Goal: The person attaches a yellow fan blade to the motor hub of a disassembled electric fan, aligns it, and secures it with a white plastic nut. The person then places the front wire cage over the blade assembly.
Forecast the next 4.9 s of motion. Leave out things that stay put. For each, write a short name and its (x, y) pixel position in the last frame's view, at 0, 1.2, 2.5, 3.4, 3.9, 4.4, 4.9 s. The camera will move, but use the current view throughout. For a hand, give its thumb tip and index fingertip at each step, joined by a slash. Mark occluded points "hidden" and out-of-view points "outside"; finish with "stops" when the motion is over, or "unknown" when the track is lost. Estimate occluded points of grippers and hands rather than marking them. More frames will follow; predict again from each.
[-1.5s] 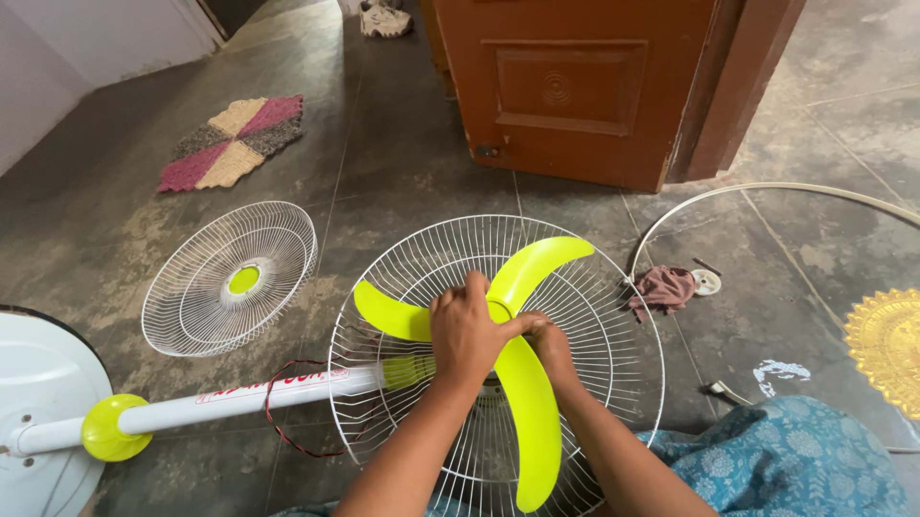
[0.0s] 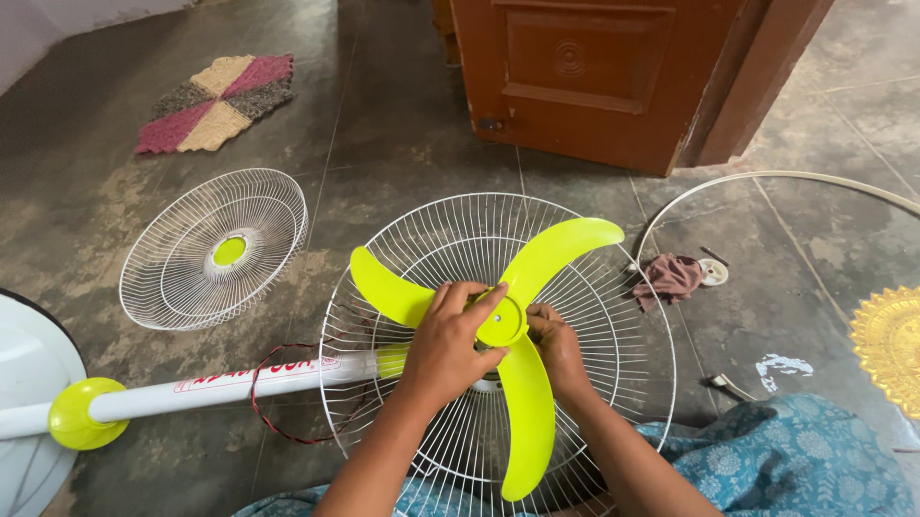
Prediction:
left hand: (503, 353)/(504, 285) (500, 361)/(496, 294) (502, 361)/(492, 298) (510, 348)/(487, 288) (501, 322)/(471, 285) (512, 260)/(490, 303) (510, 261)/(488, 305)
right hand: (509, 343)/(505, 320) (507, 341)/(503, 323) (524, 325)/(515, 315) (505, 313)/(502, 306) stops

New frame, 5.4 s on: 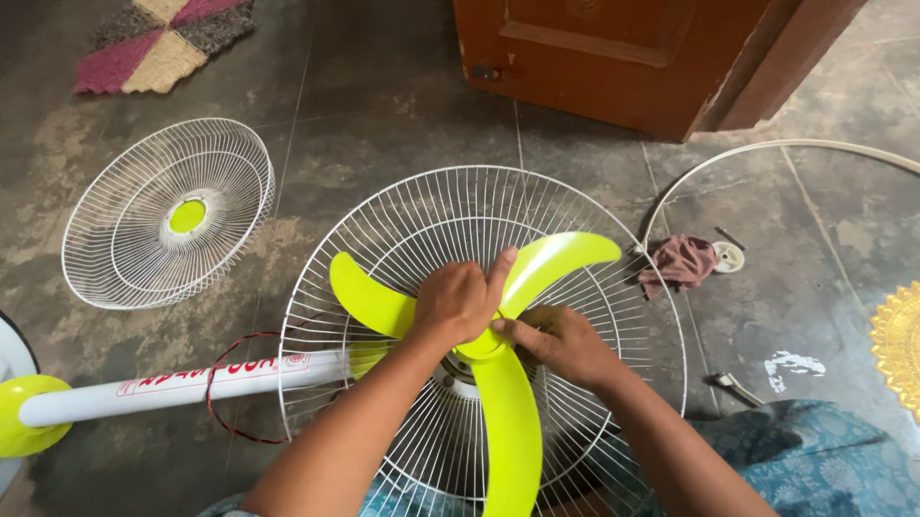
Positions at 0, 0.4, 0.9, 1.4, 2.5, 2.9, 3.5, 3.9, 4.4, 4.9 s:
yellow three-blade fan propeller: (480, 330) (479, 328) (483, 339) (477, 325) (482, 326) (484, 308) (489, 327) (470, 350) (477, 332) (472, 316)
left hand: (510, 252)/(476, 308) (508, 252)/(476, 305) (521, 268)/(478, 315) (532, 264)/(488, 302) (436, 274)/(450, 295) (397, 264)/(447, 285) (445, 299)/(449, 290) (379, 310)/(382, 302) (451, 368)/(439, 317) (461, 324)/(463, 277)
right hand: (499, 326)/(511, 345) (499, 319)/(517, 339) (501, 331)/(515, 341) (496, 332)/(515, 341) (454, 256)/(458, 219) (408, 288)/(404, 213) (446, 306)/(454, 270) (488, 396)/(436, 312) (473, 377)/(451, 295) (499, 393)/(439, 285)

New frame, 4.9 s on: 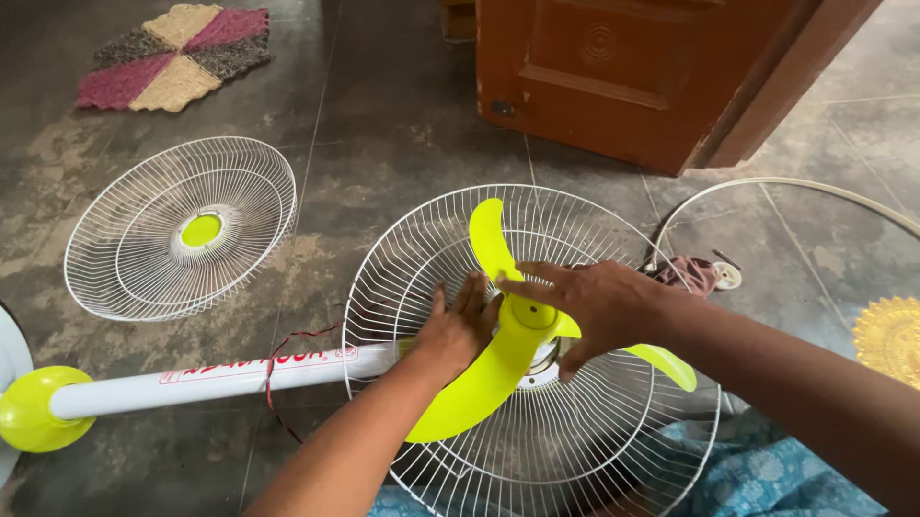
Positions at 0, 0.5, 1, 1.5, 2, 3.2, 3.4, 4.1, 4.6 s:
left hand: (495, 330)/(496, 286) (498, 336)/(498, 293) (482, 281)/(477, 270) (529, 380)/(498, 296) (523, 352)/(516, 293) (549, 369)/(521, 282) stops
right hand: (561, 383)/(498, 284) (542, 368)/(501, 299) (557, 366)/(503, 280) (547, 367)/(542, 303) (539, 359)/(530, 295) (560, 362)/(526, 264) (556, 352)/(537, 275) (518, 220)/(529, 274) (569, 196)/(561, 247)

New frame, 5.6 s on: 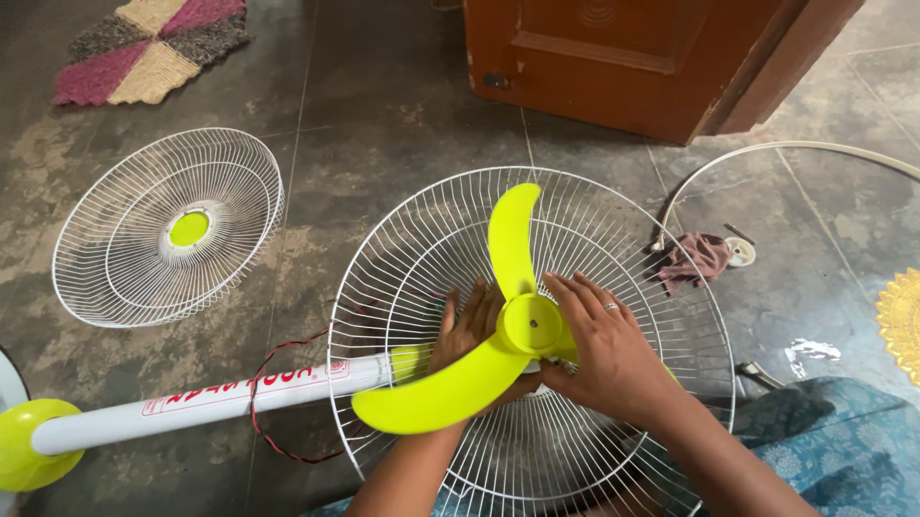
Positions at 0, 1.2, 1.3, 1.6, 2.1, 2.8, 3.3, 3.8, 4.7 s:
left hand: (548, 381)/(516, 288) (544, 374)/(514, 291) (543, 373)/(514, 292) (543, 378)/(509, 292) (543, 384)/(513, 294) (504, 336)/(505, 296) (528, 363)/(513, 302) (527, 365)/(515, 304) (535, 382)/(517, 302)
right hand: (545, 371)/(544, 272) (522, 372)/(543, 282) (523, 370)/(543, 283) (525, 373)/(541, 288) (531, 378)/(538, 284) (554, 325)/(543, 325) (559, 326)/(535, 333) (574, 326)/(526, 323) (562, 329)/(528, 327)

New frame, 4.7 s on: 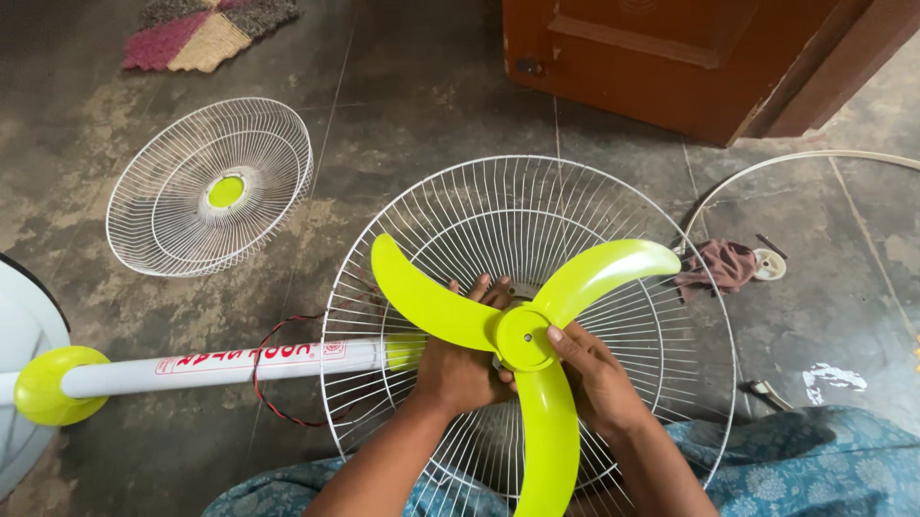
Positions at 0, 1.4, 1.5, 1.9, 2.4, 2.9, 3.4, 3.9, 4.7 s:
yellow three-blade fan propeller: (528, 337) (540, 316) (530, 300) (556, 309) (644, 309) (624, 295) (610, 288) stops
left hand: (525, 378)/(515, 296) (538, 367)/(519, 286) (536, 360)/(520, 291) (535, 381)/(517, 307) (532, 352)/(496, 288) (533, 325)/(521, 313) (532, 320)/(530, 305) (538, 319)/(532, 307) (525, 307)/(531, 305)
right hand: (554, 329)/(523, 322) (563, 282)/(535, 306) (566, 271)/(537, 288) (597, 280)/(551, 292) (691, 297)/(633, 292) (671, 291)/(618, 286) (650, 281)/(600, 276) (645, 283)/(601, 274) (643, 281)/(594, 277)

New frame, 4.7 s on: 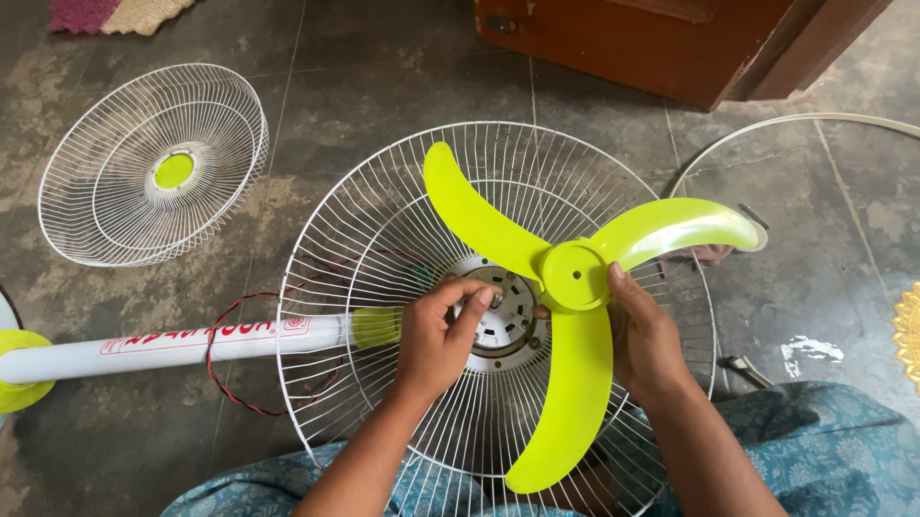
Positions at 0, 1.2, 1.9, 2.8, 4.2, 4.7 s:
yellow three-blade fan propeller: (575, 276) (547, 300) (464, 330) (497, 288) stops
left hand: (490, 295)/(498, 293) (422, 313)/(420, 306) (455, 324)/(459, 300) (472, 306)/(479, 282) (463, 302)/(463, 282) (465, 303)/(462, 286)
right hand: (614, 266)/(565, 262) (598, 298)/(529, 287) (488, 285)/(496, 253) (549, 281)/(527, 283) (531, 282)/(520, 286) (528, 285)/(521, 291)

